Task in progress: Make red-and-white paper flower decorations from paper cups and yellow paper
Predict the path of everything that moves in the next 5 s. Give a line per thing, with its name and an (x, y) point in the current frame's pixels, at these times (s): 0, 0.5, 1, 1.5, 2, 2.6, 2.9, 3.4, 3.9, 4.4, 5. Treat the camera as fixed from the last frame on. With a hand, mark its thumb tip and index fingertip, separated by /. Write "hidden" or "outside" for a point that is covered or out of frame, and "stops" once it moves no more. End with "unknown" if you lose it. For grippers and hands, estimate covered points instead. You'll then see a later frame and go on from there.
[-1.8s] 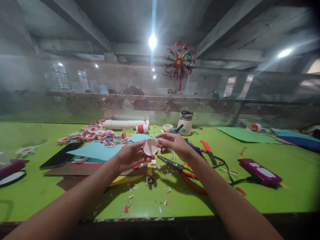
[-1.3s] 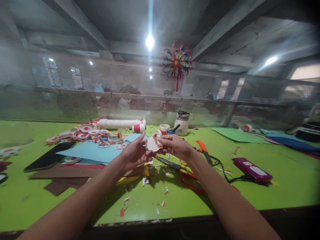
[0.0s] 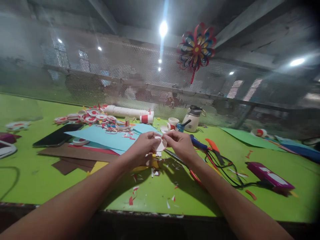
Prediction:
red-and-white paper cup flower: (160, 144) (161, 147) (161, 149) (162, 150) (163, 150) (162, 147) (160, 146) (160, 146) (159, 149) (159, 147) (158, 142)
left hand: (163, 141)/(163, 139) (163, 143)/(161, 142) (163, 145)/(162, 144) (165, 146)/(163, 144) (166, 144)/(163, 141) (165, 142)/(161, 138) (163, 141)/(158, 135) (161, 140)/(157, 135) (164, 144)/(161, 138) (161, 139)/(163, 135) (160, 136)/(159, 133)

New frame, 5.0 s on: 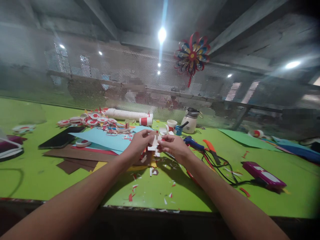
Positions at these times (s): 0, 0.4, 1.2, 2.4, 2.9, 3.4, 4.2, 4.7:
red-and-white paper cup flower: (155, 142) (154, 142) (160, 147) (160, 148) (159, 150) (159, 151) (162, 144) (158, 147)
left hand: (157, 137)/(157, 134) (159, 134)/(157, 135) (164, 140)/(160, 139) (164, 142)/(159, 138) (165, 142)/(160, 137) (163, 145)/(161, 137) (163, 139)/(164, 136) (159, 142)/(158, 141)
right hand: (157, 141)/(160, 141) (157, 142)/(158, 142) (161, 136)/(163, 140) (162, 140)/(161, 136) (162, 141)/(160, 133) (162, 140)/(161, 139) (167, 139)/(169, 144) (162, 141)/(164, 147)

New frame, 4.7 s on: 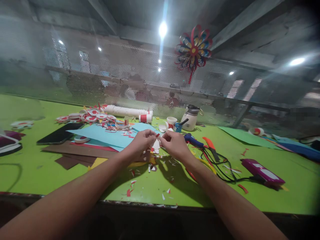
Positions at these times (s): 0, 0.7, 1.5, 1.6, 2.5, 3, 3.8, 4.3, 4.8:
red-and-white paper cup flower: (157, 143) (158, 147) (159, 146) (159, 146) (158, 144) (157, 151) (155, 145) (158, 149) (160, 149)
left hand: (158, 139)/(157, 137) (162, 141)/(158, 139) (163, 139)/(158, 135) (163, 139)/(158, 134) (162, 138)/(158, 131) (161, 147)/(162, 138) (157, 138)/(157, 138) (162, 142)/(159, 140) (164, 142)/(160, 137)
right hand: (160, 138)/(162, 144) (160, 137)/(160, 141) (161, 137)/(162, 136) (162, 137)/(162, 136) (161, 137)/(161, 134) (159, 142)/(161, 146) (160, 139)/(161, 142) (160, 137)/(162, 142) (161, 139)/(163, 138)

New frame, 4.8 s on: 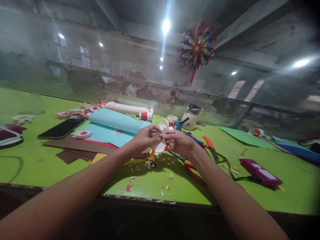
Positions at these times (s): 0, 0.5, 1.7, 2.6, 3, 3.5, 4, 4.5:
red-and-white paper cup flower: (160, 146) (159, 143) (159, 140) (158, 132) (160, 133) (153, 126) (155, 125) (150, 126)
left hand: (164, 139)/(161, 134) (163, 137)/(161, 131) (160, 135)/(160, 132) (157, 127)/(157, 127) (158, 130)/(159, 129) (150, 124)/(149, 124) (154, 123)/(151, 124) (148, 122)/(145, 124)
right hand: (161, 137)/(163, 136) (161, 132)/(163, 134) (162, 135)/(160, 136) (162, 129)/(162, 135) (166, 127)/(166, 134) (164, 127)/(164, 134) (161, 137)/(161, 141) (162, 137)/(161, 141)

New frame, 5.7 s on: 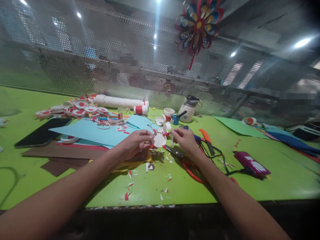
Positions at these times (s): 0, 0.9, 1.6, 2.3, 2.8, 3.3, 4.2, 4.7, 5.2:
red-and-white paper cup flower: (159, 140) (161, 139) (161, 140) (166, 135) (165, 136) (163, 132) (157, 133) (163, 148) (165, 146)
left hand: (155, 138)/(153, 138) (155, 137)/(154, 137) (147, 132)/(145, 129) (157, 137)/(158, 137) (155, 137)/(154, 136) (149, 133)/(146, 131) (144, 126)/(142, 127) (157, 141)/(155, 141) (157, 142)/(156, 141)
right hand: (171, 132)/(170, 136) (166, 138)/(166, 145) (166, 137)/(168, 145) (173, 130)/(171, 138) (182, 126)/(181, 130) (194, 121)/(193, 124) (185, 123)/(185, 131) (178, 131)/(179, 138) (175, 133)/(178, 142)

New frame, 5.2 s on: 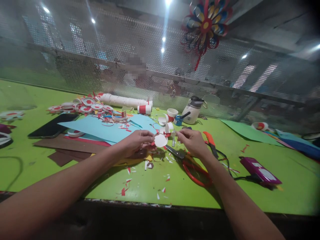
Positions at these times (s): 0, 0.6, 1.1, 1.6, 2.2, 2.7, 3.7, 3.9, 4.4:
red-and-white paper cup flower: (161, 141) (137, 108) (119, 129) (111, 134) (112, 140) (113, 150) stops
left hand: (157, 140)/(156, 139) (135, 111)/(133, 110) (117, 125)/(118, 124) (113, 127)/(111, 125) (148, 129)/(144, 134) (138, 126)/(139, 127) (119, 136)/(119, 137) (117, 129)/(116, 126) (92, 147)/(95, 147)
right hand: (176, 133)/(179, 141) (178, 131)/(176, 133) (176, 134)/(174, 137) (177, 133)/(175, 136) (189, 124)/(187, 131) (185, 126)/(184, 134) (180, 129)/(179, 137) (173, 133)/(173, 141) (118, 169)/(120, 165)

